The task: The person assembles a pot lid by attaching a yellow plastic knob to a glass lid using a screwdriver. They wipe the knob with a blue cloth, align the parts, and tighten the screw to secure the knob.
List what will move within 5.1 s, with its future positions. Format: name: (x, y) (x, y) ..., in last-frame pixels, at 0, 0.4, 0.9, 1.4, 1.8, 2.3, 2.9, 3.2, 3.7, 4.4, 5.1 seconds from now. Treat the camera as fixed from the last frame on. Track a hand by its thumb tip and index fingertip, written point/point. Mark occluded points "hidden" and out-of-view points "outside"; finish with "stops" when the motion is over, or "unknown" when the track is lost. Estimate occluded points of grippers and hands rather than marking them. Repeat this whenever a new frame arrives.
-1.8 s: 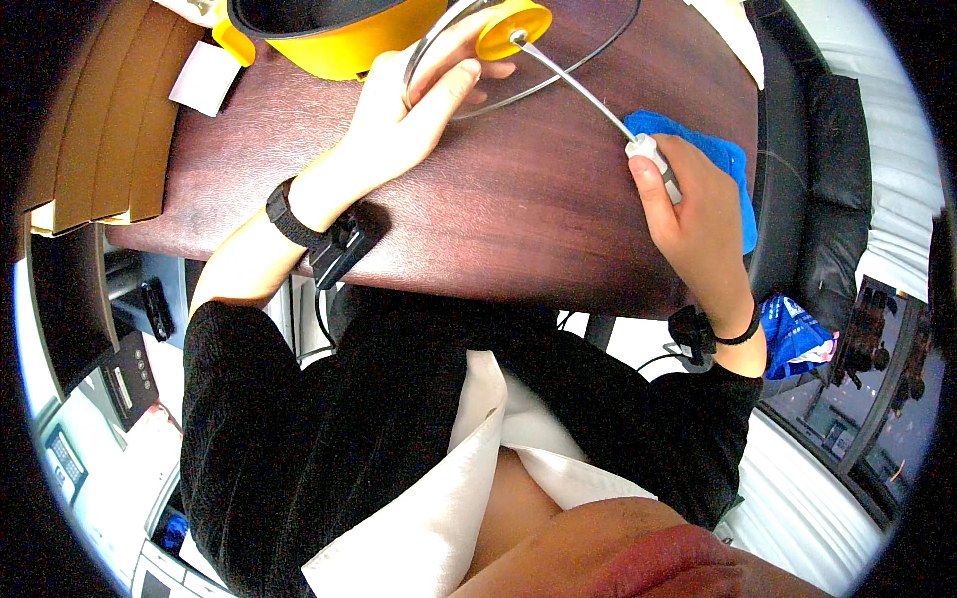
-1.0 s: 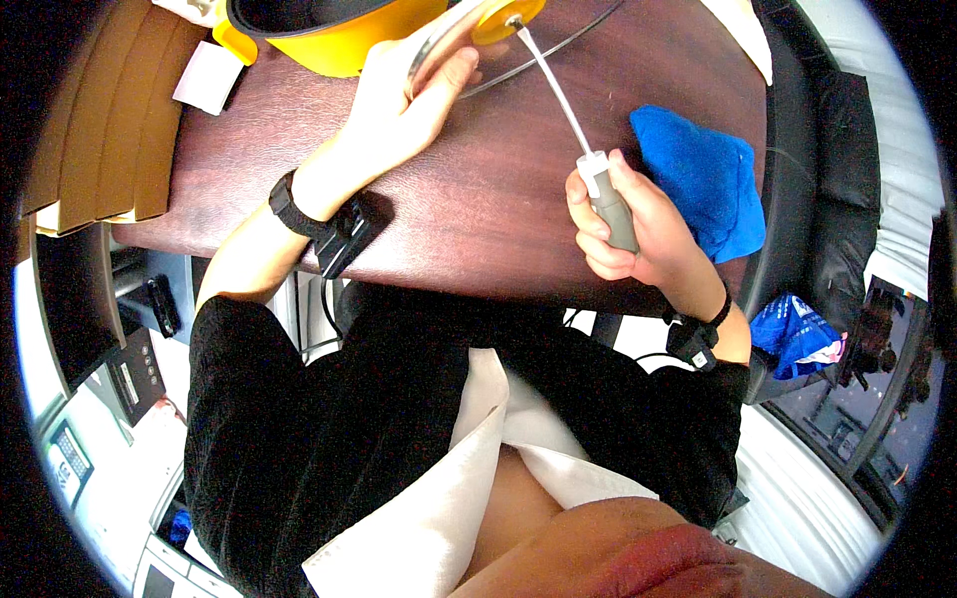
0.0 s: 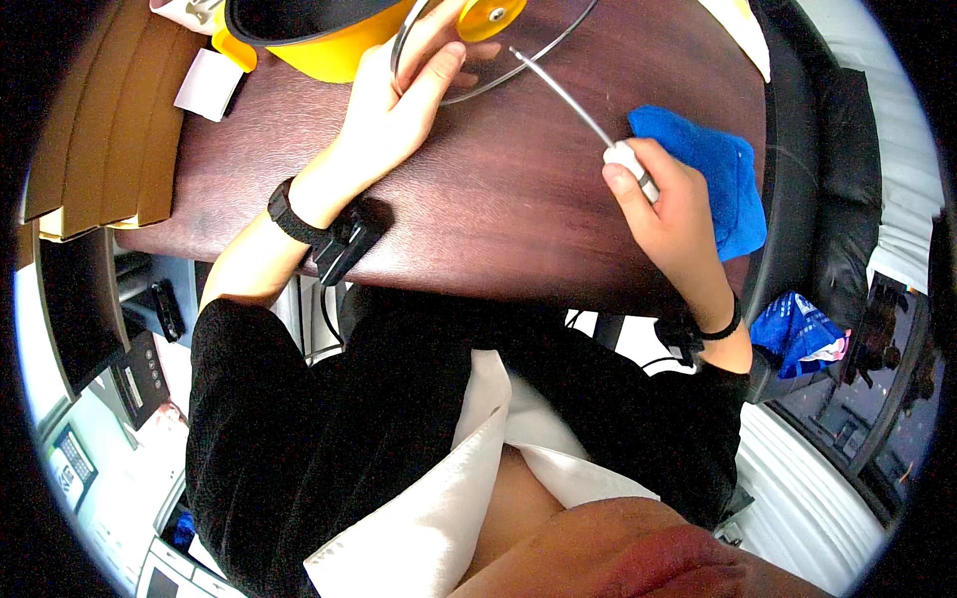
glass pot lid with yellow knob: (490, 16) (496, 20) (500, 23) (503, 27) (504, 29) (508, 37) (494, 30) (499, 34) (499, 37) (502, 42) (498, 35)
gray and white screwdriver: (610, 145) (601, 135) (593, 135) (607, 137) (614, 135) (636, 118) (591, 130) (576, 152) (618, 126) (606, 128) (568, 153)
left hand: (456, 49)/outside (458, 53)/outside (463, 55)/(474, 3) (469, 43)/(484, 3) (469, 44)/(483, 6) (474, 55)/(486, 13) (461, 63)/(475, 13) (467, 64)/(490, 15) (468, 57)/(480, 17) (472, 62)/(483, 23) (467, 68)/(485, 21)
right hand: (611, 164)/(615, 165) (606, 159)/(601, 169) (598, 157)/(596, 171) (605, 162)/(619, 156) (607, 167)/(633, 146) (639, 153)/(669, 130) (596, 150)/(585, 157) (601, 150)/(559, 186) (615, 155)/(639, 138) (606, 156)/(624, 141) (591, 152)/(555, 194)

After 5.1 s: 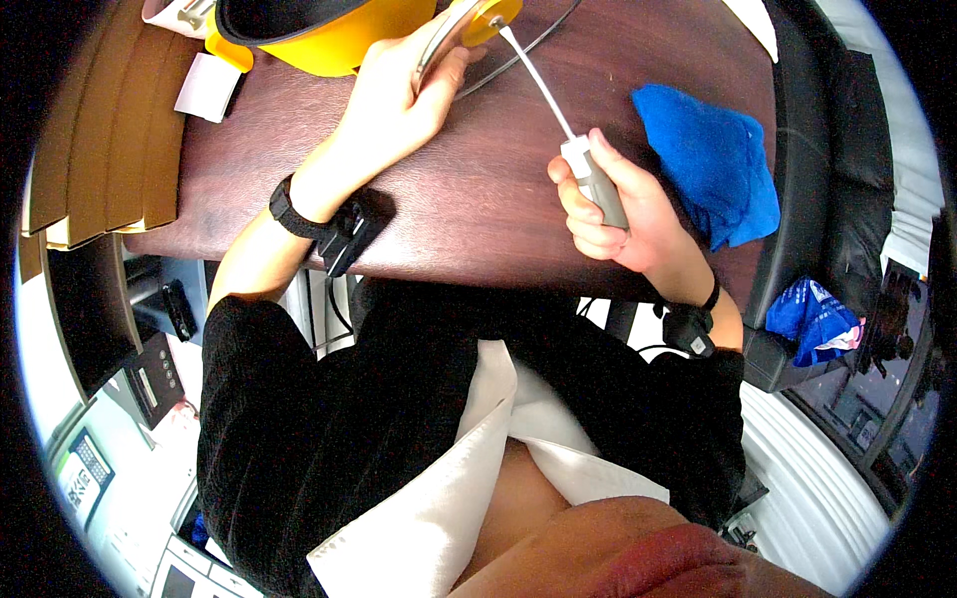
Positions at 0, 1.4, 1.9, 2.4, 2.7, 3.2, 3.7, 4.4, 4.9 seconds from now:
glass pot lid with yellow knob: (490, 19) (497, 33) (475, 24) (477, 22) (482, 31) (475, 27) (472, 24) stops
gray and white screwdriver: (570, 136) (632, 95) (607, 85) (577, 114) (603, 99) (587, 109) (568, 129) (596, 86) (609, 69)
left hand: (461, 54)/(476, 6) (467, 56)/(479, 15) (446, 58)/(461, 7) (447, 54)/(466, 5) (451, 54)/(468, 9) (434, 75)/(464, 7) (428, 80)/(457, 10) (423, 58)/outside (425, 62)/outside
right hand: (594, 133)/(558, 178) (642, 126)/(671, 102) (613, 114)/(634, 97) (596, 127)/(574, 152) (606, 128)/(630, 120) (588, 132)/(603, 140) (593, 121)/(559, 172) (597, 115)/(624, 101) (611, 98)/(639, 73)

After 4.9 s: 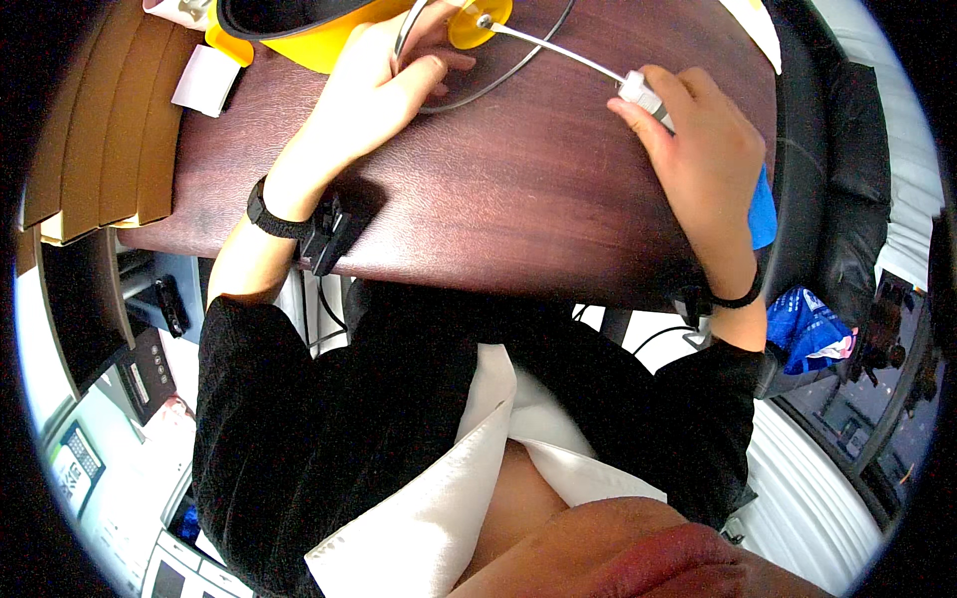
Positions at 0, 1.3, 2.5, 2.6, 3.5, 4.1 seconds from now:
gray and white screwdriver: (618, 79) (577, 111) (592, 101) (592, 101) (588, 98) (596, 97)
right hand: (619, 109)/(648, 85) (591, 119)/(574, 148) (593, 131)/(610, 118) (592, 130)/(610, 116) stops

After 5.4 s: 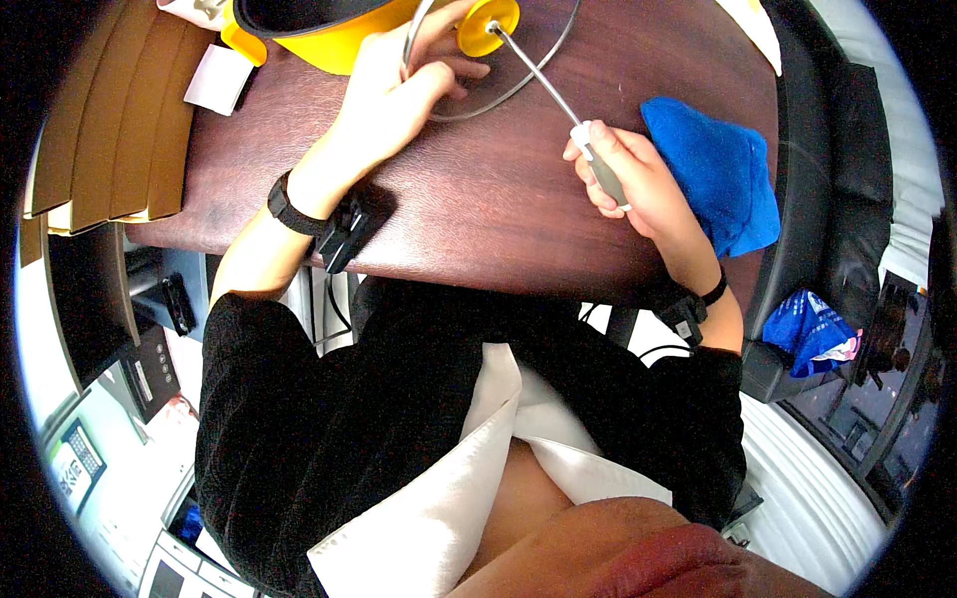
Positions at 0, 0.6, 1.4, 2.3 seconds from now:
glass pot lid with yellow knob: (487, 25) (511, 11) (508, 12) (498, 19)
left hand: (438, 72)/(466, 3) (470, 90)/outside (454, 92)/(489, 4) (434, 72)/outside
right hand: (595, 122)/(571, 158) (589, 127)/(575, 163) (593, 129)/(567, 187) (587, 147)/(613, 153)

